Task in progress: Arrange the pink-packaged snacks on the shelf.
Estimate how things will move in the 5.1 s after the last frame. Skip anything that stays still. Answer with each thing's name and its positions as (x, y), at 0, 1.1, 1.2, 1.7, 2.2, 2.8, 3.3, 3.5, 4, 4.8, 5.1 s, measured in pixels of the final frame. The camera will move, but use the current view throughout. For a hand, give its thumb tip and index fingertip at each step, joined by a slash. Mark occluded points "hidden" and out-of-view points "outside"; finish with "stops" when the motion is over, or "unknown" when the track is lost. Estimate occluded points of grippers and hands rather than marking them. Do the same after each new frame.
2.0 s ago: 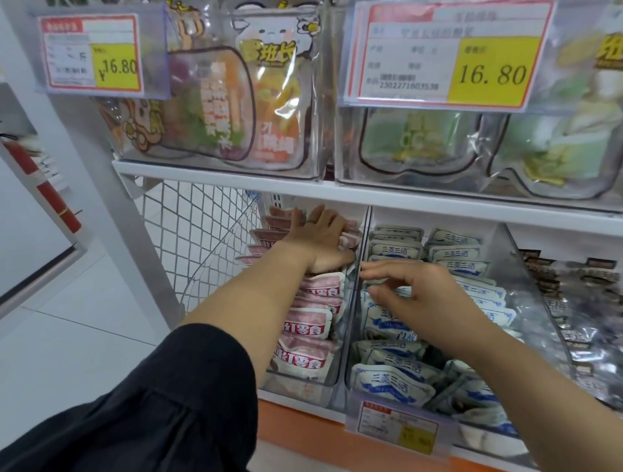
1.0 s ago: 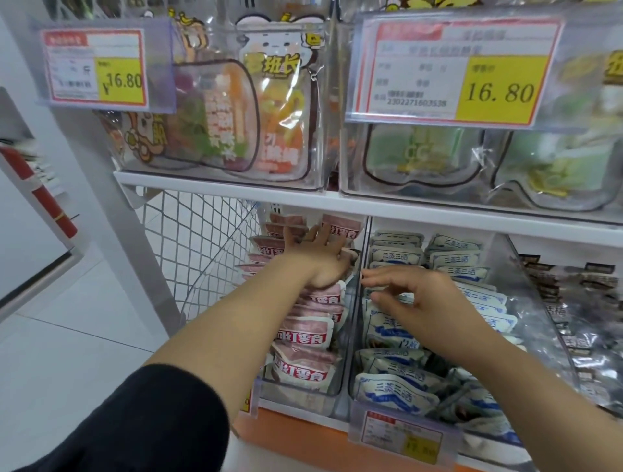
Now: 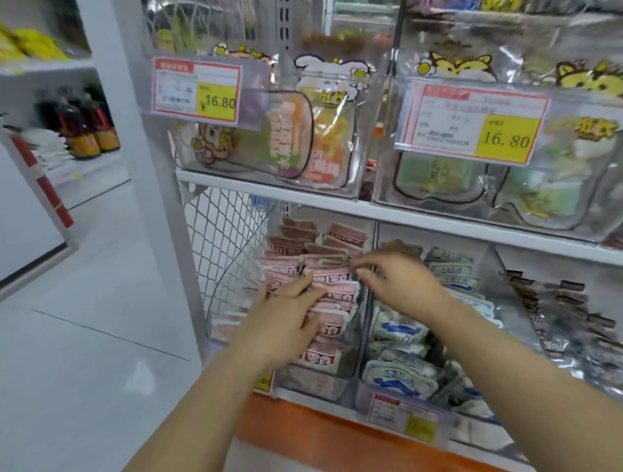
pink snack packet: (327, 252) (322, 251) (325, 253) (351, 251) (353, 251) (354, 251) (354, 249) (356, 255) (355, 256) (336, 252) (336, 252)
pink snack packet: (337, 293) (337, 293) (337, 293) (337, 293) (337, 293) (337, 293) (337, 293) (337, 293) (337, 293) (337, 293) (319, 311)
left hand: (323, 312)/(327, 279) (301, 252)/(309, 240) (308, 246)/(313, 241) (326, 252)/(328, 250) (348, 242)/(346, 248) (339, 240)/(341, 244) (353, 236)/(353, 228) (359, 252)/(351, 246) (356, 252)/(350, 262) (297, 309)/(300, 277) (305, 341)/(301, 289)
right hand: (358, 267)/(349, 262) (335, 263)/(330, 261) (348, 252)/(345, 249) (366, 261)/(360, 255) (369, 261)/(361, 253) (367, 261)/(360, 255) (366, 262)/(358, 255) (367, 263)/(360, 258) (369, 263)/(360, 256) (328, 309)/(318, 301) (309, 301)/(303, 298)

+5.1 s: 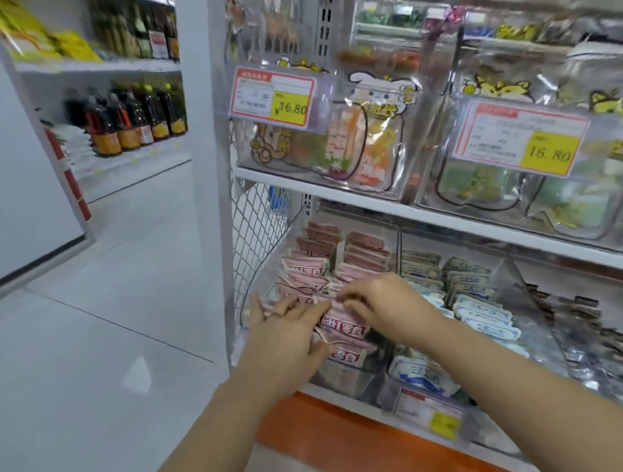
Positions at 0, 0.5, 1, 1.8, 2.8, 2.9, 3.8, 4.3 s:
pink snack packet: (304, 279) (304, 279) (304, 279) (298, 279) (293, 281) (287, 281) (292, 272) (296, 272)
pink snack packet: (343, 309) (357, 301) (351, 293) (341, 303) stops
left hand: (335, 335)/(331, 285) (336, 335)/(336, 289) (327, 328)/(338, 286) (273, 285)/(284, 271) (266, 333)/(276, 314) (269, 316)/(282, 302) (265, 340)/(280, 312) (264, 346)/(280, 312)
right hand: (340, 297)/(331, 295) (386, 287)/(381, 292) (340, 278)/(336, 281) (301, 264)/(305, 267) (292, 279)/(316, 280) (286, 283)/(310, 282) (307, 263)/(310, 270) (315, 273)/(312, 273)

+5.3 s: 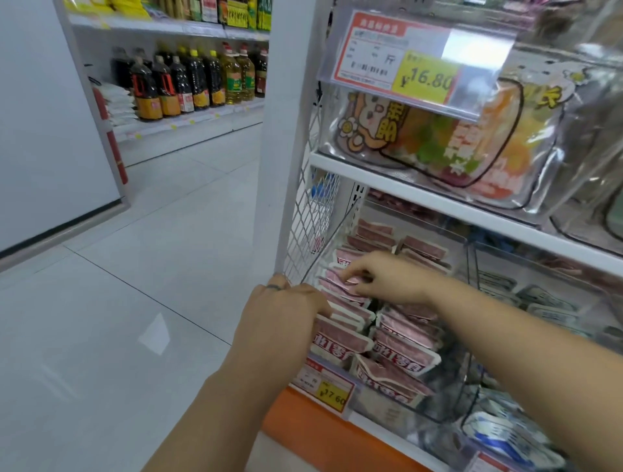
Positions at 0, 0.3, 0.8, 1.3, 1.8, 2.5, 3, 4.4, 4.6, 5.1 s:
left hand: (321, 312)/(338, 297) (300, 345)/(327, 323) (315, 319)/(336, 303) (314, 309)/(336, 297) (301, 352)/(327, 325) (302, 339)/(325, 315) (333, 338)/(343, 331) (504, 430)/(489, 400) (479, 459)/(494, 431) (556, 401)/(534, 350)
right hand: (345, 288)/(346, 293) (362, 246)/(358, 249) (375, 233)/(372, 241) (348, 280)/(342, 283) (347, 280)/(358, 282) (342, 285)/(339, 276) (461, 383)/(443, 363) (607, 450)/(570, 416) (550, 421)/(525, 407) (566, 352)/(540, 336)

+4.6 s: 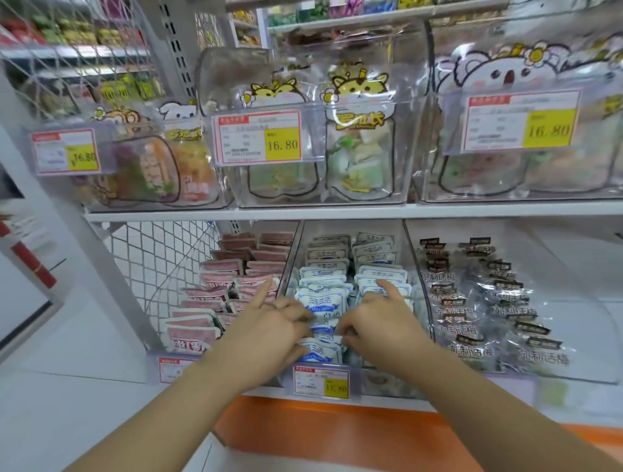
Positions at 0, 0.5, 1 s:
left hand: (299, 371)/(306, 348) (323, 308)/(322, 281) (324, 317)/(319, 296)
right hand: (337, 324)/(331, 322) (352, 272)/(343, 269) (340, 280)/(334, 287)

